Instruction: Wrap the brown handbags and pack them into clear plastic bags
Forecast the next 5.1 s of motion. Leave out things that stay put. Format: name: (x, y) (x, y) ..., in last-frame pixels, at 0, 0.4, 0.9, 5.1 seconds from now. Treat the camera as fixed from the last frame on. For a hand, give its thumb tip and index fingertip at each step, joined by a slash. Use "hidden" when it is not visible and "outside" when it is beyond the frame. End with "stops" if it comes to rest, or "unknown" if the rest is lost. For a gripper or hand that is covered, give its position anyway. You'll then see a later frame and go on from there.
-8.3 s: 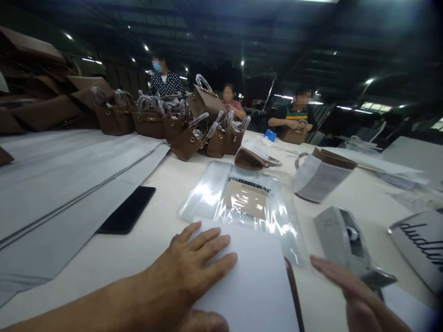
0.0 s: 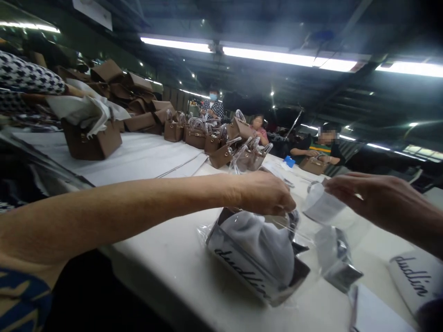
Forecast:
brown handbag with white dudlin wrap: (258, 254) (255, 247) (257, 243) hidden
clear plastic bag: (270, 247) (265, 250) (259, 235) hidden
left hand: (285, 218)/(282, 214) (262, 219)/(274, 197) (271, 189)/(262, 189) unknown
right hand: (327, 197)/(323, 197) (295, 260)/(292, 273) (295, 189)/(292, 168) unknown

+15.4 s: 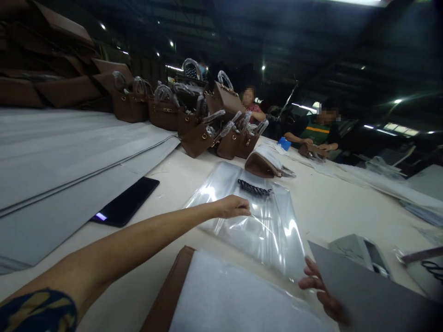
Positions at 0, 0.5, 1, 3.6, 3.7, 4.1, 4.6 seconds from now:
clear plastic bag: (249, 221) (254, 225) (258, 228) (247, 223) (249, 223) (247, 223) (247, 218)
white and tan cardboard insert: (377, 295) hidden hidden (327, 281) (359, 285) (308, 284) (302, 287)
left hand: (250, 215)/(245, 216) (247, 231)/(244, 224) (242, 230)/(238, 232) (254, 220)/(245, 222) (254, 224)/(249, 226) (252, 205)/(251, 207) (260, 212)/(256, 215)

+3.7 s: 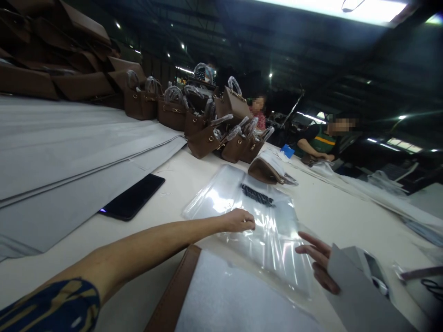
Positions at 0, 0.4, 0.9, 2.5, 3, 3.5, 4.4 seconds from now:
clear plastic bag: (253, 226) (251, 226) (251, 222) (256, 207) (259, 213) (268, 216) (279, 233)
white and tan cardboard insert: (360, 295) (308, 292) (302, 294) (245, 240) (259, 210) (273, 204) (273, 204)
left hand: (257, 228)/(252, 229) (256, 209)/(254, 211) (263, 216)/(259, 219) (269, 216)/(262, 217) (263, 228)/(258, 230) (266, 227)/(261, 228) (229, 225)/(223, 218)
right hand: (306, 247)/(296, 234) (268, 243)/(266, 243) (289, 235)/(282, 252) (270, 226)/(268, 227) (276, 223)/(278, 219) (291, 254)/(285, 248) unknown

